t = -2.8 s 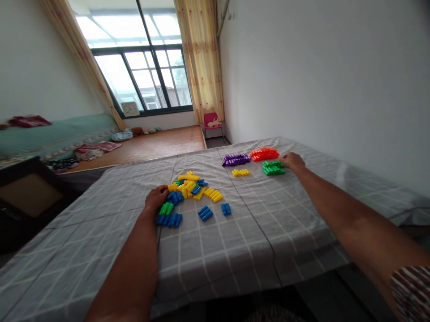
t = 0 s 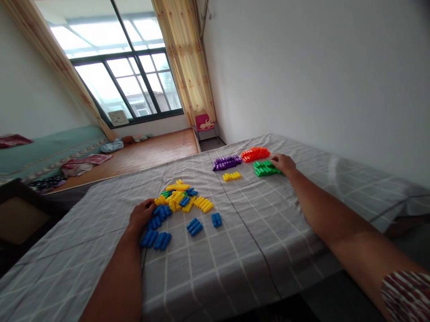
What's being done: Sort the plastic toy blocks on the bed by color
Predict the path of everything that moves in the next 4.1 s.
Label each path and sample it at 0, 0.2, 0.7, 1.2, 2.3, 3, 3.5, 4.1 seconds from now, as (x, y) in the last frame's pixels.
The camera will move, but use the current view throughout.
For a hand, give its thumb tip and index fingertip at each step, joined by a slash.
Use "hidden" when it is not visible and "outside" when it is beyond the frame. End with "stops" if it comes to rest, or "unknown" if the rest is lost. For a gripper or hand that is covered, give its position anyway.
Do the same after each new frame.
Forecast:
yellow toy block: (180, 187) (180, 187) (180, 187) (180, 187) (180, 188) (196, 188) (188, 191) (186, 196)
left hand: (155, 203)/(157, 202) (155, 203)/(156, 202) (155, 203)/(156, 202) (156, 205)/(158, 203) (157, 206)/(161, 204) (153, 199)/(159, 194) (182, 195)/(184, 191) (181, 193)/(181, 191)
right hand: (271, 161)/(271, 161) (274, 158)/(274, 160) (281, 158)/(280, 160) (283, 157)/(284, 162) (185, 188)/(186, 186) (197, 186)/(196, 185) (191, 196)/(192, 188) (192, 197)/(193, 194)

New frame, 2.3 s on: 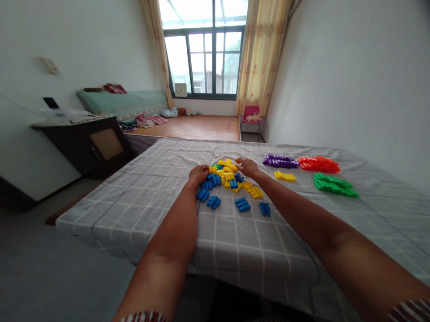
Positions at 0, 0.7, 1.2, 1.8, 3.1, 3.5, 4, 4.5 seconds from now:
yellow toy block: (230, 165) (250, 170) (245, 169) (243, 173) (296, 175) (301, 177) stops
yellow toy block: (249, 187) (249, 187) (249, 187) (249, 187) (249, 187) (250, 187) (276, 169) (270, 172)
left hand: (207, 171)/(209, 171) (208, 164)/(212, 161) (238, 170)/(239, 168) (239, 168)/(236, 167) (206, 165)/(205, 165) (207, 166)/(207, 167) stops
right hand: (235, 167)/(235, 165) (251, 168)/(250, 167) (246, 175)/(246, 168) (245, 176)/(245, 174) (298, 172)/(300, 172) (249, 183)/(250, 180) (271, 173)/(271, 165) (265, 175)/(261, 167)

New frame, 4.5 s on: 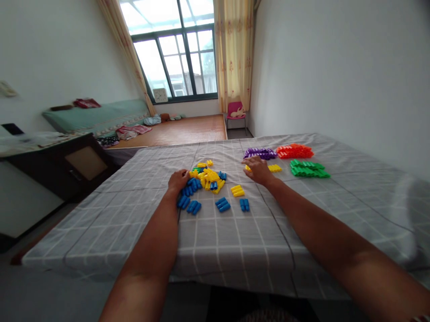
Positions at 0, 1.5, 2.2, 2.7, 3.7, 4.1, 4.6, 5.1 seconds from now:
yellow toy block: (238, 191) (238, 191) (254, 163) (273, 165) (269, 167) hidden hidden hidden
yellow toy block: (219, 186) (219, 186) (219, 186) (219, 186) (226, 174) (242, 168) (252, 175) (250, 176)
yellow toy block: hidden hidden hidden hidden hidden hidden (203, 172) (217, 175)
left hand: (188, 172)/(190, 173) (188, 173)/(189, 174) (188, 173)/(189, 174) (188, 173)/(189, 175) (211, 170)/(212, 168) (211, 174)/(210, 172) (206, 171)/(205, 169) (216, 175)/(214, 174)
right hand: (244, 171)/(240, 164) (242, 187)/(234, 180) (257, 170)/(253, 162) (275, 168)/(269, 159) (226, 182)/(224, 170) (244, 175)/(236, 167) (255, 181)/(247, 176) (219, 182)/(216, 172)

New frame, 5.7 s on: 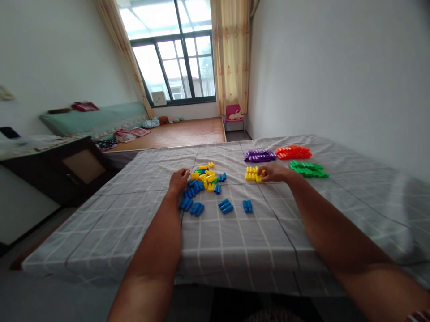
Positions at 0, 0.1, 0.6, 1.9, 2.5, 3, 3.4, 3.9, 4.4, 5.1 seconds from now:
yellow toy block: hidden hidden hidden hidden (211, 184) (223, 178) (233, 173) (260, 180) stops
yellow toy block: hidden hidden hidden hidden (215, 177) (215, 177) (215, 177) (215, 177) (213, 179) (252, 168)
left hand: (189, 172)/(190, 172) (192, 172)/(193, 174) (200, 172)/(203, 176) stops
right hand: (263, 180)/(258, 177) (259, 178)/(255, 175) (218, 183)/(214, 176) (213, 190)/(207, 184) (229, 172)/(227, 170) unknown

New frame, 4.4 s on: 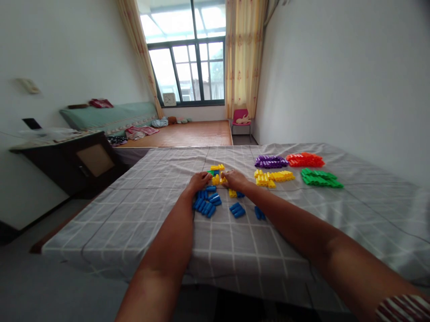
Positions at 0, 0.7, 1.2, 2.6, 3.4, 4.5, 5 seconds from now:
yellow toy block: (223, 180) (263, 172) hidden hidden hidden hidden hidden
yellow toy block: (216, 181) (216, 181) (216, 181) (278, 180) stops
yellow toy block: (226, 174) (226, 174) (226, 174) (226, 174) (230, 171) (267, 172) hidden
small yellow toy block: (232, 193) (232, 193) (232, 193) (232, 193) (232, 193) (232, 193) (224, 181)
small green toy block: (232, 185) (232, 185) (232, 185) (232, 185) (232, 185) (232, 185) (218, 185)
left hand: (211, 175)/(211, 180) (212, 174)/(211, 179) (211, 174)/(212, 179) (212, 175)/(211, 178) (211, 175)/(211, 180) (211, 175)/(212, 179) (220, 175)/(222, 174)
right hand: (223, 185)/(222, 179) (266, 174)/(266, 169) (239, 175)/(234, 169) (280, 186)/(281, 182) (233, 172)/(227, 169) (238, 189)/(237, 185) (227, 187)/(219, 182)

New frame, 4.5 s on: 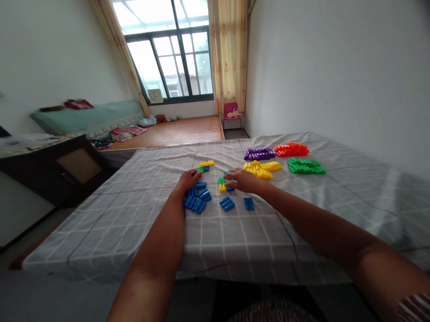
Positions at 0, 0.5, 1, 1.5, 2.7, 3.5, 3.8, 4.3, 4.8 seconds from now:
small yellow toy block: (222, 188) (213, 178) (257, 165) (279, 170) hidden hidden hidden hidden hidden
yellow toy block: (205, 164) (205, 164) (205, 164) (205, 164) (246, 161) hidden hidden hidden hidden
small green toy block: (222, 181) (207, 182) (209, 188) (209, 188) (209, 188) (209, 188) (209, 188) (227, 176) (226, 176)
bunch of blue toy blocks: (197, 198) (197, 198) (197, 198) (197, 198) (197, 198) (197, 198) (199, 200) (215, 181) (212, 182)
small blue toy block: (249, 204) (249, 204) (249, 204) (249, 204) (249, 204) (249, 204) (249, 203) (243, 187) (242, 190)
left hand: (201, 172)/(202, 176) (209, 172)/(211, 170) (202, 169)/(202, 169) (199, 172)/(197, 173) (246, 158)/(245, 156) (217, 181)/(216, 173) (202, 217)/(202, 190) (216, 179)/(214, 175) (197, 171)/(200, 176)
right hand: (227, 184)/(227, 180) (216, 183)/(208, 179) (254, 170)/(253, 165) (274, 169)/(276, 172) (281, 160)/(279, 166) (277, 163)/(275, 168) (257, 201)/(253, 195) (245, 195)/(241, 188) (213, 182)/(210, 175)

